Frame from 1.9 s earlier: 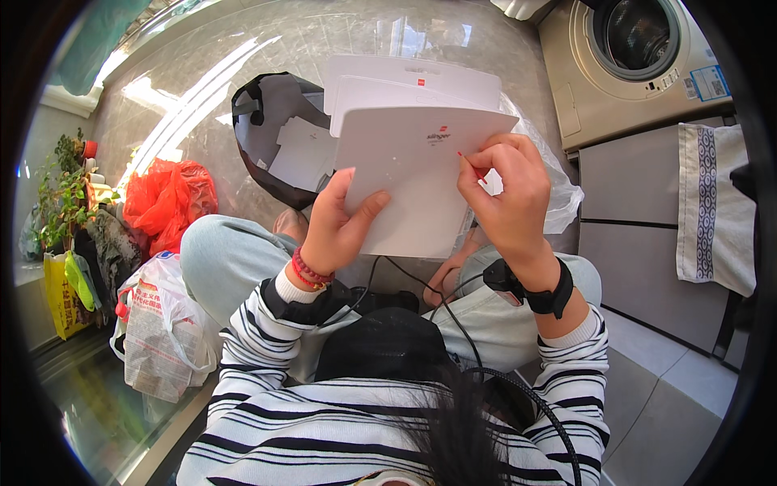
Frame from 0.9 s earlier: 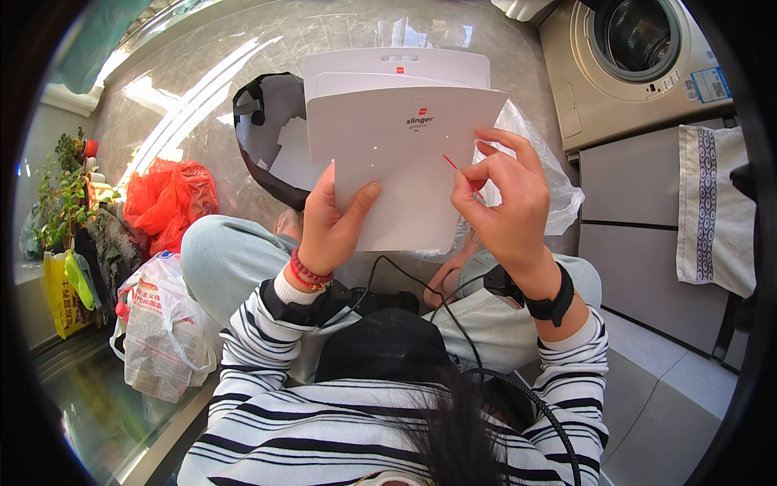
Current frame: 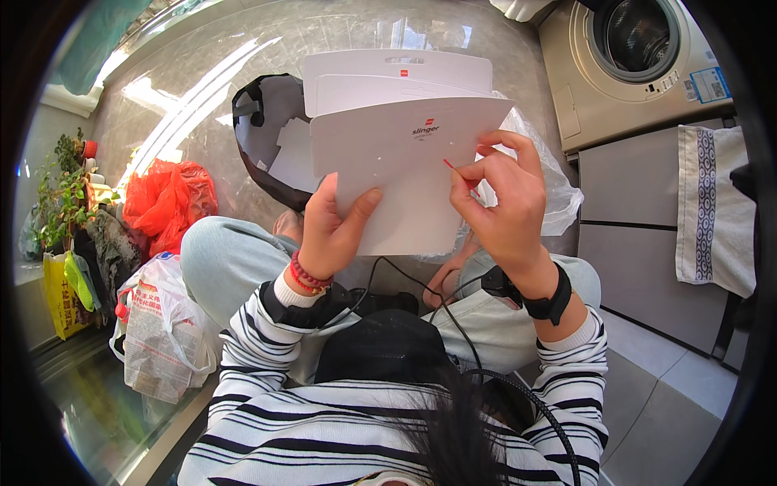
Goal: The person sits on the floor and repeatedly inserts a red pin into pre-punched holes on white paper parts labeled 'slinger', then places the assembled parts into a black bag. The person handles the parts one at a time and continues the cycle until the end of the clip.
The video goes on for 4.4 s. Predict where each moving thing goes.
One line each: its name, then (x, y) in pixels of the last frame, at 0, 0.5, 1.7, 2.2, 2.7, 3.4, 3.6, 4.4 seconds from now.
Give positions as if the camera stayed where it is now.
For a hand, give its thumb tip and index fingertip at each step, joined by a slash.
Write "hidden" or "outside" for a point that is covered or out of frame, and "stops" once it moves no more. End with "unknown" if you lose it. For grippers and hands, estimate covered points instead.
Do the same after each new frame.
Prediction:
stack of white 'slinger' cards: (408, 160) (411, 165) (408, 165) (407, 164) (412, 164) (418, 168) (432, 184) (412, 198)
red pin: (456, 171) (479, 180) (455, 201) (461, 204) (457, 199) (542, 121) (524, 123) (453, 155)
left hand: (374, 198)/(372, 171) (370, 190)/(371, 160) (373, 193)/(372, 159) (372, 193)/(371, 159) (373, 197)/(376, 164) (376, 199)/(385, 177) (389, 215)/(397, 194) (377, 223)/(386, 210)
right hand: (465, 175)/(468, 177) (484, 179)/(490, 174) (456, 208)/(462, 203) (462, 211)/(465, 204) (467, 205)/(466, 196) (550, 128)/(546, 118) (525, 150)/(512, 134) (470, 196)/(449, 178)

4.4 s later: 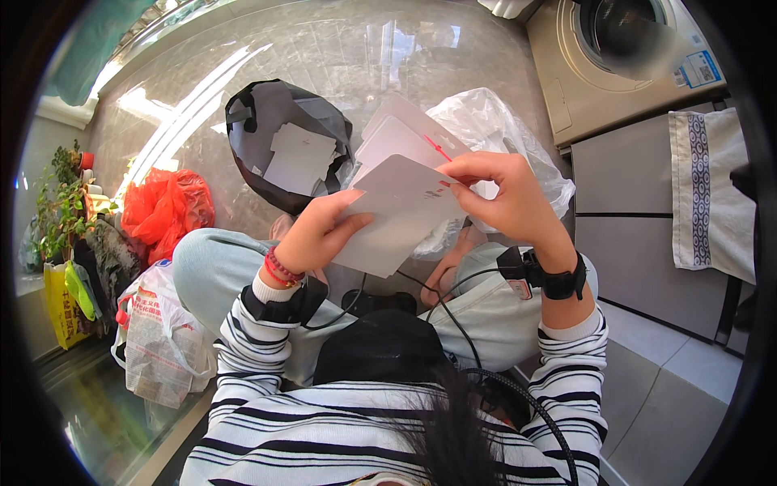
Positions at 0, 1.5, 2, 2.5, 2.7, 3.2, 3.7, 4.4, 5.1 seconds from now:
stack of white 'slinger' cards: (401, 194) (399, 171) (404, 164) (390, 161) (394, 163) (409, 171) (401, 183) (383, 166) (389, 157)
red pin: (438, 149) hidden (462, 109) (466, 123) (474, 123) (471, 103) (433, 133) hidden hidden
left hand: (367, 220)/(376, 207) (350, 200)/(352, 172) (369, 200)/(367, 171) (360, 182)/(322, 130) (365, 190)/(347, 150) (372, 197)/(368, 178) (372, 208)/(374, 186) (346, 194)/(343, 171) (345, 195)/(334, 149)
right hand: (457, 190)/(436, 172) (494, 140)/(478, 134) (458, 144)/(456, 123) (459, 154)/(461, 143) (465, 150)/(465, 143) (467, 140)/(465, 119) (449, 175)/(439, 158) (464, 157)/(466, 144) (527, 121)/(516, 110)

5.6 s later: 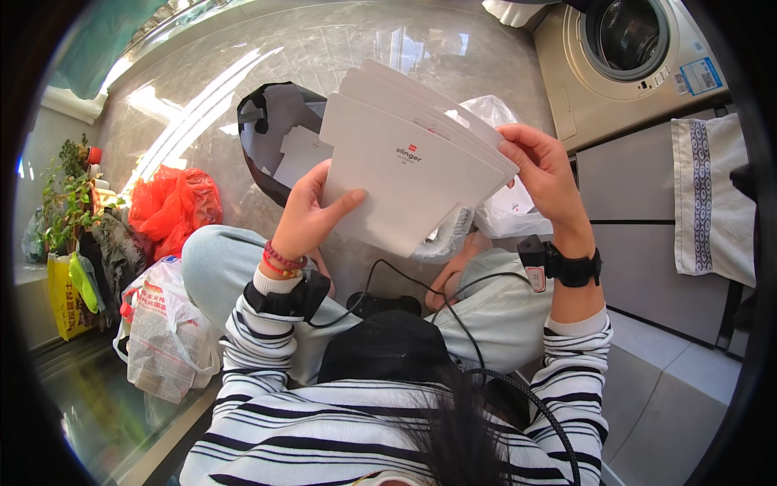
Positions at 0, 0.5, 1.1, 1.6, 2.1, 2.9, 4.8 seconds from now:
stack of white 'slinger' cards: (404, 164) (413, 188) (409, 165) (405, 159) (399, 156) (400, 158) (415, 165)
red pin: hidden hidden (495, 108) (515, 97) (506, 104) (489, 124) (414, 180)
left hand: (361, 198)/(357, 172) (369, 210)/(370, 169) (374, 191)/(369, 168) (374, 190)/(369, 165) (372, 188)/(365, 166) (369, 185)/(323, 126) (389, 199)/(382, 182)
right hand: (499, 148)/(482, 139) (493, 146)/(481, 138) (475, 144)/(487, 119) (484, 132)/(498, 106) (479, 138)/(489, 116) (473, 152)/(483, 141) (419, 181)/(427, 186)

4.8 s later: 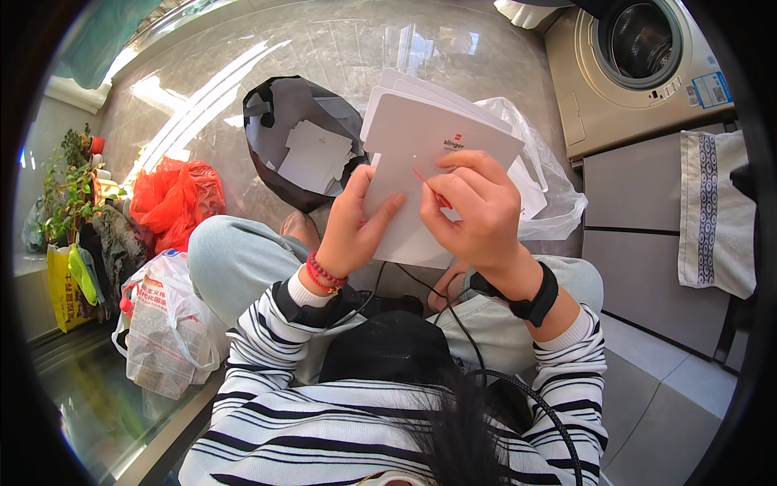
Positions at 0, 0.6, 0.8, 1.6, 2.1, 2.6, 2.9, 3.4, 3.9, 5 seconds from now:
stack of white 'slinger' cards: (427, 168) (424, 166) (418, 163) (419, 162) (420, 162) (410, 158) (412, 162) (436, 194) (440, 221) (431, 204)
red pin: (426, 183) (424, 190) (475, 172) (471, 162) (473, 163) (460, 171) (462, 173) (462, 170) (463, 166) hidden
left hand: (398, 201)/(391, 183) (396, 197)/(390, 181) (385, 188)/(376, 172) (382, 200)/(375, 180) (382, 199)/(372, 172) (377, 189)/(367, 162) (377, 200)/(370, 172) (394, 214)/(397, 177) (403, 221)/(408, 191) (398, 210)/(399, 170)
right hand: (431, 185)/(440, 191) (435, 191)/(440, 197) (475, 178)/(480, 185) (480, 172)/(482, 177) (478, 173)/(479, 180) (467, 180)/(470, 185) (464, 180)/(467, 185) (577, 130)/(565, 139) (472, 168)/(472, 186) (503, 140)/(489, 149)

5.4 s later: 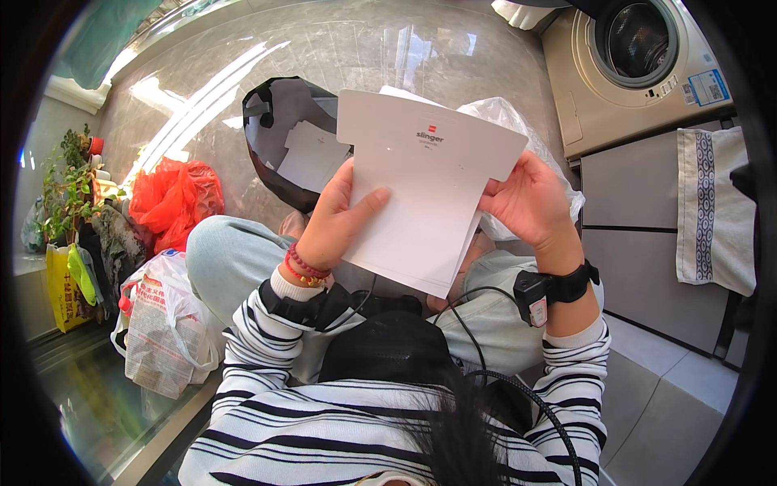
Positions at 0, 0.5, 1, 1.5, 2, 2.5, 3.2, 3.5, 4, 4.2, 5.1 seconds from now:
stack of white 'slinger' cards: (422, 188) (420, 185) (423, 191) (421, 189) (415, 179) (420, 181) (421, 181) (424, 183) (421, 171) (423, 172) (445, 189)
red pin: hidden hidden (486, 122) (457, 143) (425, 167) (407, 173) (462, 143) (461, 140) (529, 112) (525, 107) hidden
left hand: (386, 192)/(385, 159) (384, 189)/(383, 156) (388, 190)/(387, 158) (386, 189)/(385, 157) (386, 187)/(385, 157) (392, 194)/(391, 163) (391, 194)/(388, 162) (394, 197)/(392, 164) (388, 196)/(390, 166) (388, 197)/(388, 172) (392, 221)/(396, 212)
right hand: (511, 145)/(479, 139) (499, 144)/(475, 145) (504, 139)/(477, 136) (502, 141)/(473, 140) (442, 176)/(445, 178) (420, 181)/(426, 183) (464, 160)/(475, 167) (468, 150)/(475, 154) (524, 125)/(519, 114) (513, 135)/(511, 115) (523, 150)/(510, 139)

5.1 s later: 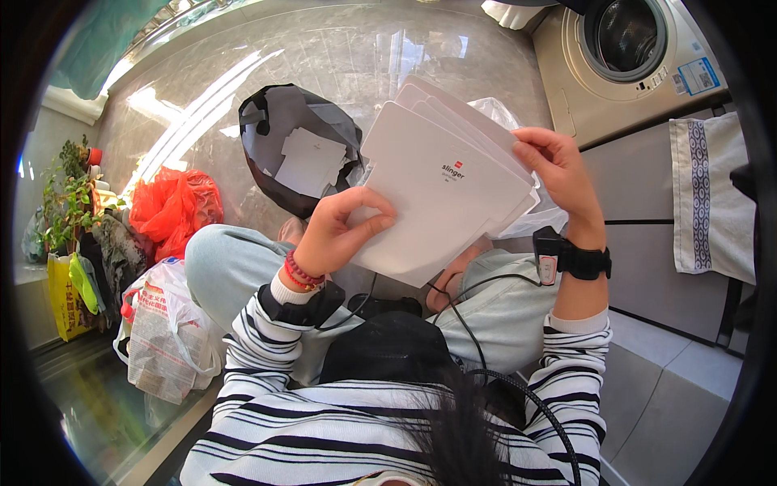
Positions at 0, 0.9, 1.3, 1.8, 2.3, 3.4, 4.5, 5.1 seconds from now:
stack of white 'slinger' cards: (437, 188) (400, 162) (406, 173) (412, 175) (417, 186) (414, 174) (411, 176) (425, 187)
red pin: hidden (498, 124) (503, 119) (484, 124) (467, 128) (487, 128) hidden hidden
single white 'slinger' card: hidden hidden hidden hidden hidden hidden (608, 62) (472, 110)
left hand: (386, 222)/(390, 213) (369, 189)/(324, 135) (372, 189)/(345, 150) (375, 191)/(363, 177) (383, 206)/(379, 188) (364, 206)/(361, 199) (364, 228)/(358, 224) (376, 238)/(355, 236)
right hand: (513, 147)/(500, 137) (483, 150)/(483, 133) (490, 147)/(488, 137) (527, 119)/(512, 109) (471, 159)/(463, 145) (476, 148)/(476, 144) (641, 127)/(643, 121) (539, 143)/(534, 136)

